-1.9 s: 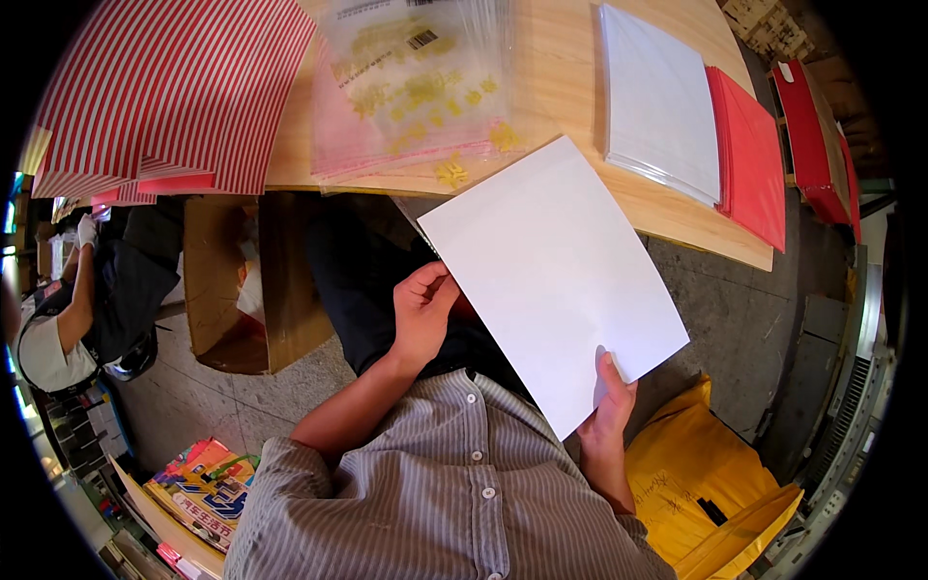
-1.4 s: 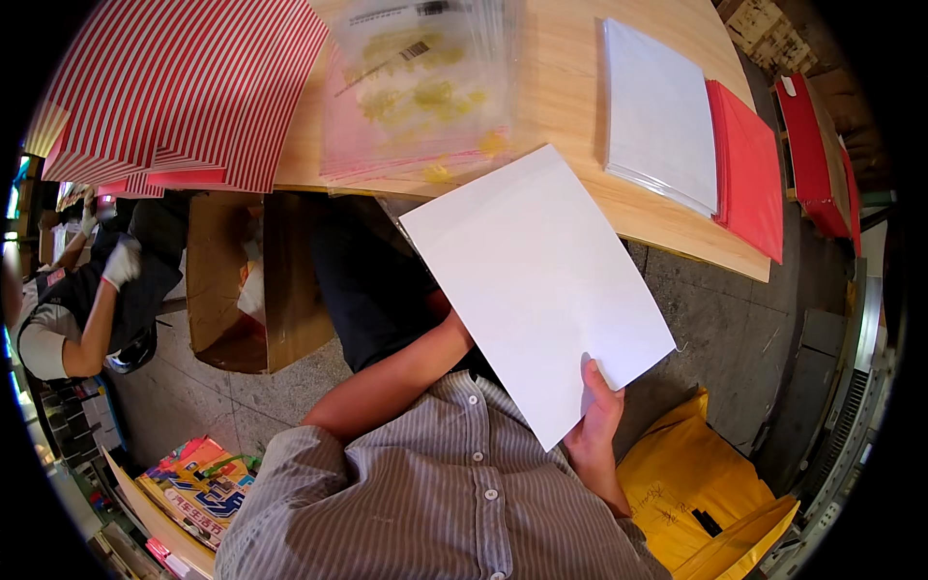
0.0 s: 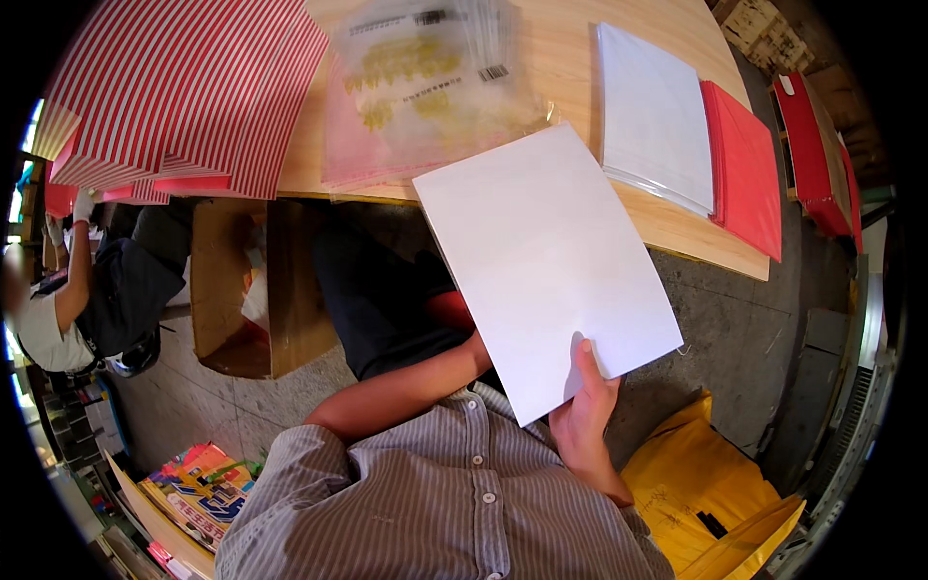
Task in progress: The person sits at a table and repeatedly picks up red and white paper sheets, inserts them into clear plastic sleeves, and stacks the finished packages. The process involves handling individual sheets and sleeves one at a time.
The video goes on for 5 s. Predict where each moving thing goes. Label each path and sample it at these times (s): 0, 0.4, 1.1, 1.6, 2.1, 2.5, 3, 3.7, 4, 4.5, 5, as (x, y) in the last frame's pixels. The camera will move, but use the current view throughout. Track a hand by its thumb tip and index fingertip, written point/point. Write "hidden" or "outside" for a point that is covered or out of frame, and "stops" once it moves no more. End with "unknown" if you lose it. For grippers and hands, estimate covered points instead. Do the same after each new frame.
white paper sheets: (548, 267) (538, 238) (537, 213) (522, 203) (519, 200) (525, 185) (517, 143) (487, 144) stops
clear printed plastic sleeve: (486, 177) (498, 176) (521, 190) (517, 194) (515, 193) (524, 188) (518, 152) (487, 154) stops
left hand: (526, 311)/(547, 304) (523, 294)/(551, 291) (534, 309)/(546, 294) (525, 293)/(535, 281) (528, 296)/(534, 282) (530, 292)/(540, 278) (525, 270)/(540, 264) (503, 283)/(511, 285) (553, 303)/(558, 290) (566, 262)/(570, 249) (566, 259)/(571, 254)
right hand: (584, 342)/(590, 321) (585, 315)/(584, 295) (578, 310)/(569, 298) (565, 296)/(554, 285) (559, 294)/(552, 284) (561, 275)/(560, 255) (554, 234)/(551, 220) (603, 265)/(584, 263) (588, 253)/(577, 250) (587, 252)/(577, 250) (587, 242)/(577, 247)

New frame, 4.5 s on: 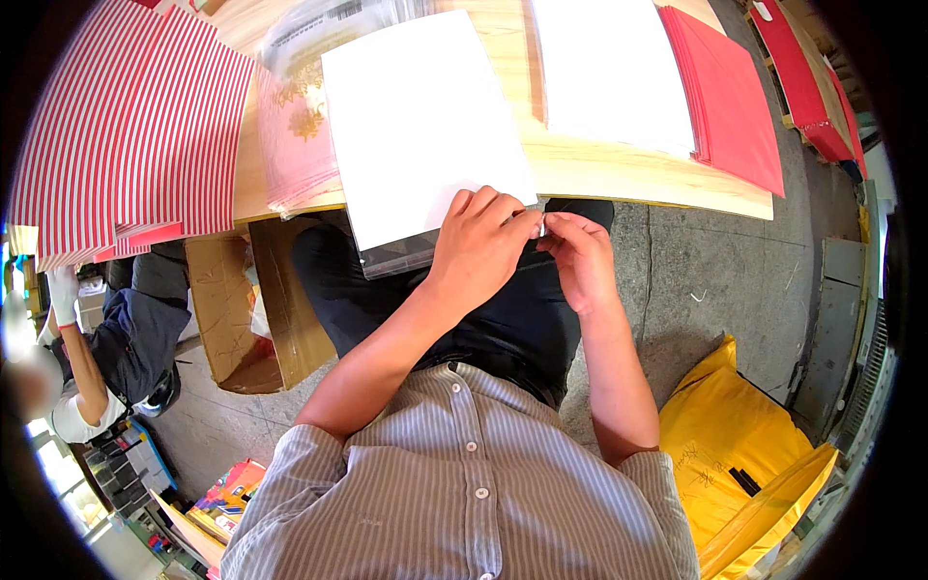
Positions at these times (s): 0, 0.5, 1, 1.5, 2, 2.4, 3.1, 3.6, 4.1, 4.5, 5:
white paper sheets: (423, 123) (425, 121) (424, 127) (457, 110) (459, 104) (433, 123) (413, 125) (413, 125) (414, 123) (412, 123) (408, 117)
clear printed plastic sleeve: (425, 133) (426, 131) (427, 137) (461, 121) (464, 114) (437, 134) (416, 133) (413, 125) (414, 123) (412, 123) (408, 117)
thin adhesive backing strip: hidden hidden (446, 286) (259, 335) hidden hidden hidden hidden hidden hidden hidden
left hand: (529, 234)/(531, 219) (529, 230)/(534, 224) (431, 343)/(431, 340) (231, 346)/(235, 348) (216, 349)/(220, 350) (207, 351)/(186, 348) (410, 263)/(408, 246) (397, 239)/(393, 229) (383, 234)/(378, 227) (385, 231)/(381, 231) (381, 227)/(399, 230)
right hand: (553, 217)/(542, 217) (551, 207)/(541, 215) (560, 201)/(551, 206) (595, 193)/(585, 200) (599, 195)/(590, 199) (580, 198)/(570, 205) (538, 212)/(528, 193) (534, 189)/(540, 183) (537, 178)/(545, 173) (534, 177)/(545, 173) (494, 221)/(492, 187)

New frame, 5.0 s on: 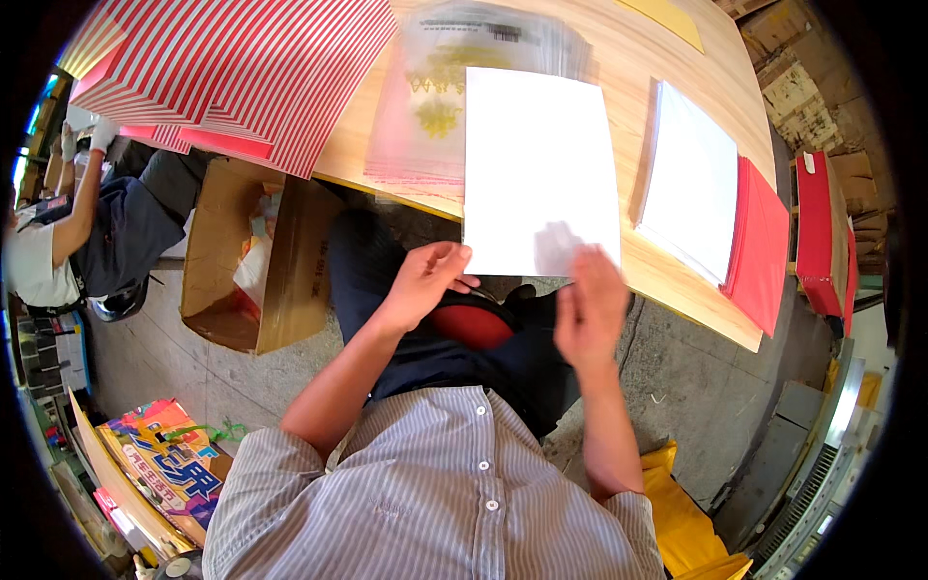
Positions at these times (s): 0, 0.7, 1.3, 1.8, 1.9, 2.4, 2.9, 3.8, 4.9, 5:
white paper sheets: (541, 168) (540, 179) (644, 157) (725, 182) (707, 179) (691, 179) stops
clear printed plastic sleeve: (541, 168) (540, 179) (644, 157) (725, 182) (707, 179) (691, 179) stops
left hand: (465, 249)/(473, 257) (485, 252)/(499, 248) (507, 272)/(519, 241) (446, 290)/(456, 274) (451, 294)/(460, 277) (449, 303)/(455, 288) (421, 287)/(428, 265) unknown
right hand: (569, 285)/(584, 259) (579, 315)/(560, 311) (673, 262)/(667, 259) (731, 261)/(725, 262) (721, 252)/(714, 254) (705, 247)/(695, 252) (712, 263)/(690, 279) (516, 225)/(522, 188) stops

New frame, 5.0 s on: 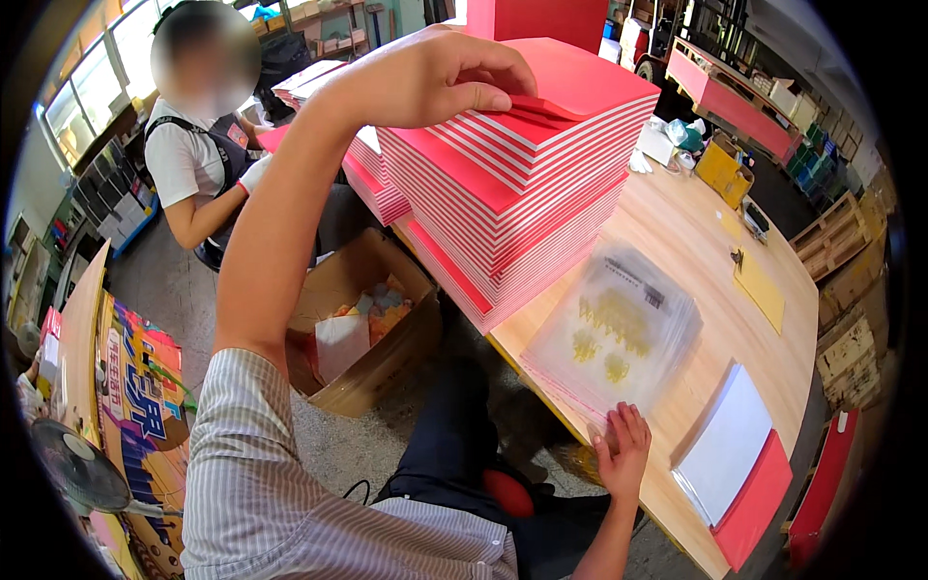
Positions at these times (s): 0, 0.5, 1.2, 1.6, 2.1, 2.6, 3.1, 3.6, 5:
red paper sheets: (558, 80) (560, 82) (563, 80) (565, 74) (561, 69) (579, 75) (571, 69) (540, 27) (647, 403)
left hand: (503, 108)/(519, 92) (496, 119)/(509, 95) (497, 103)/(514, 70) (499, 104)/(522, 99) (504, 103)/(516, 47) (508, 93)/(508, 75) (474, 78)/(496, 60) (435, 12)/outside (598, 354)/(605, 341)
right hand: (600, 440)/(614, 416) (600, 439)/(614, 416) (600, 440)/(614, 415) (600, 437)/(614, 415) (600, 437)/(613, 416) (595, 434)/(611, 415) (594, 433)/(609, 413) (592, 430)/(616, 403) (666, 469)/(683, 451)

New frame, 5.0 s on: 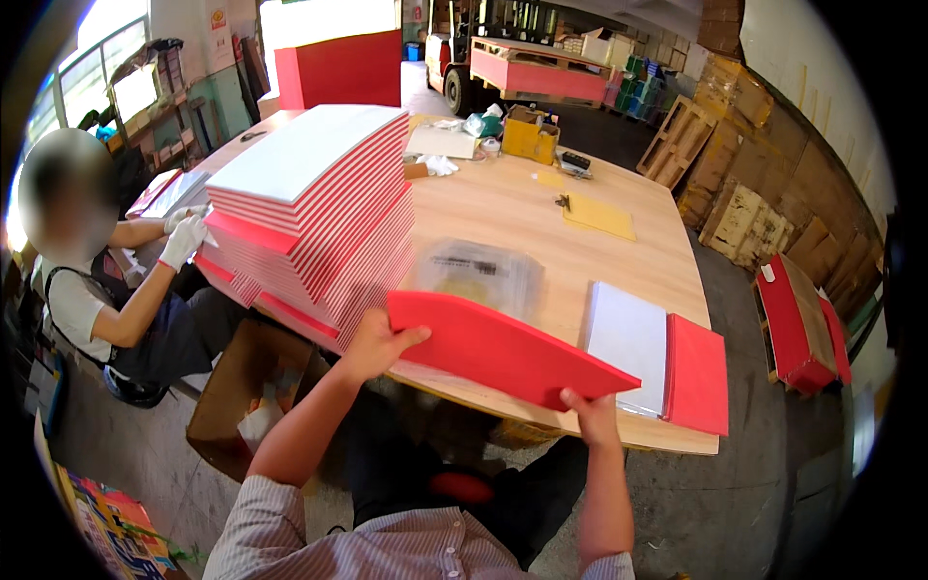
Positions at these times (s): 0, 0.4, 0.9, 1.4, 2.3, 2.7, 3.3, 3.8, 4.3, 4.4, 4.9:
red paper sheets: (505, 348) (499, 339) (521, 317) (505, 333) (519, 337) (518, 362) (501, 415) (574, 416) (553, 444) (546, 451) (552, 453)
clear printed plastic sleeve: (473, 283) (473, 283) (473, 283) (473, 283) (473, 283) (473, 283) (473, 283) (451, 314) (459, 315) (460, 315) (454, 321)
left hand: (427, 328)/(431, 316) (434, 326)/(436, 313) (454, 311)/(447, 292) (450, 318)/(451, 299) (468, 343)/(467, 319) (466, 361)/(468, 342) (436, 390)/(444, 382) (429, 363)/(428, 349) (429, 361)/(426, 355) (434, 374)/(433, 359) (430, 374)/(428, 371)
right hand: (561, 391)/(570, 371) (547, 372)/(550, 358) (567, 362)/(575, 346) (547, 369)/(552, 353) (570, 372)/(581, 348) (591, 393)/(601, 367) (578, 438)/(586, 415) (606, 468)/(607, 449) (592, 486)/(587, 472) (586, 492)/(586, 476) (591, 495)/(588, 478)

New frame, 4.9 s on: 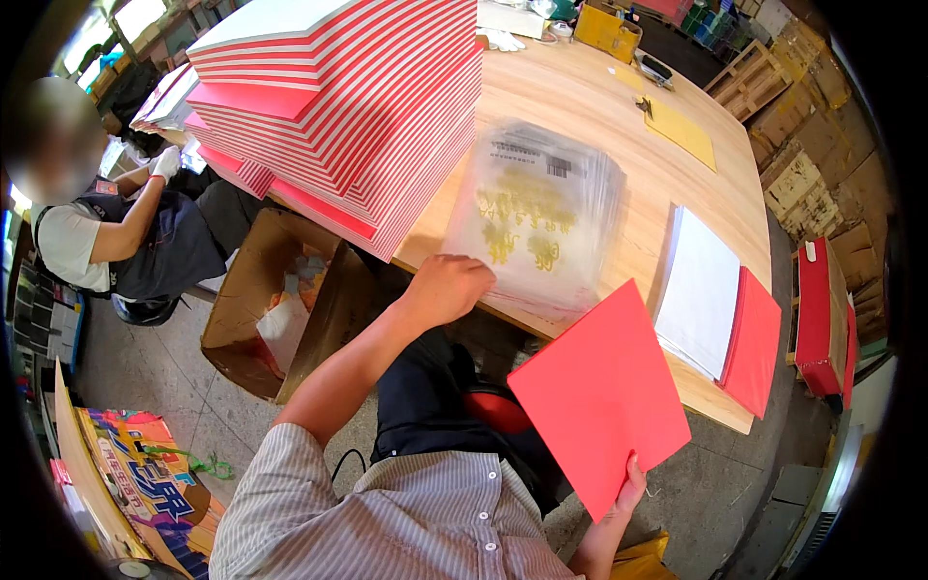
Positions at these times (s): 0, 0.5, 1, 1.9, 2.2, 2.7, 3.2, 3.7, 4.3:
red paper sheets: (603, 396) (608, 413) (613, 412) (624, 423) (610, 408) (616, 389) (602, 402) (583, 421) (570, 423)
clear printed plastic sleeve: (525, 225) (533, 237) (539, 227) (534, 237) (519, 232) (523, 230) (520, 231) (545, 247) (543, 242)
left hand: (485, 288)/(483, 283) (497, 306)/(501, 300) (501, 239)/(502, 239) (524, 310)/(527, 298) (534, 320)/(529, 305) (537, 312)/(534, 303) (517, 305)/(514, 301) (526, 308)/(528, 294) (523, 309)/(520, 300)
right hand: (634, 455)/(632, 432) (640, 471)/(637, 449) (640, 468)/(639, 444) (628, 494)/(640, 472) (610, 508)/(640, 462) (617, 463)/(625, 436) (635, 452)/(629, 432) (621, 474)/(624, 457) (615, 471)/(621, 454)

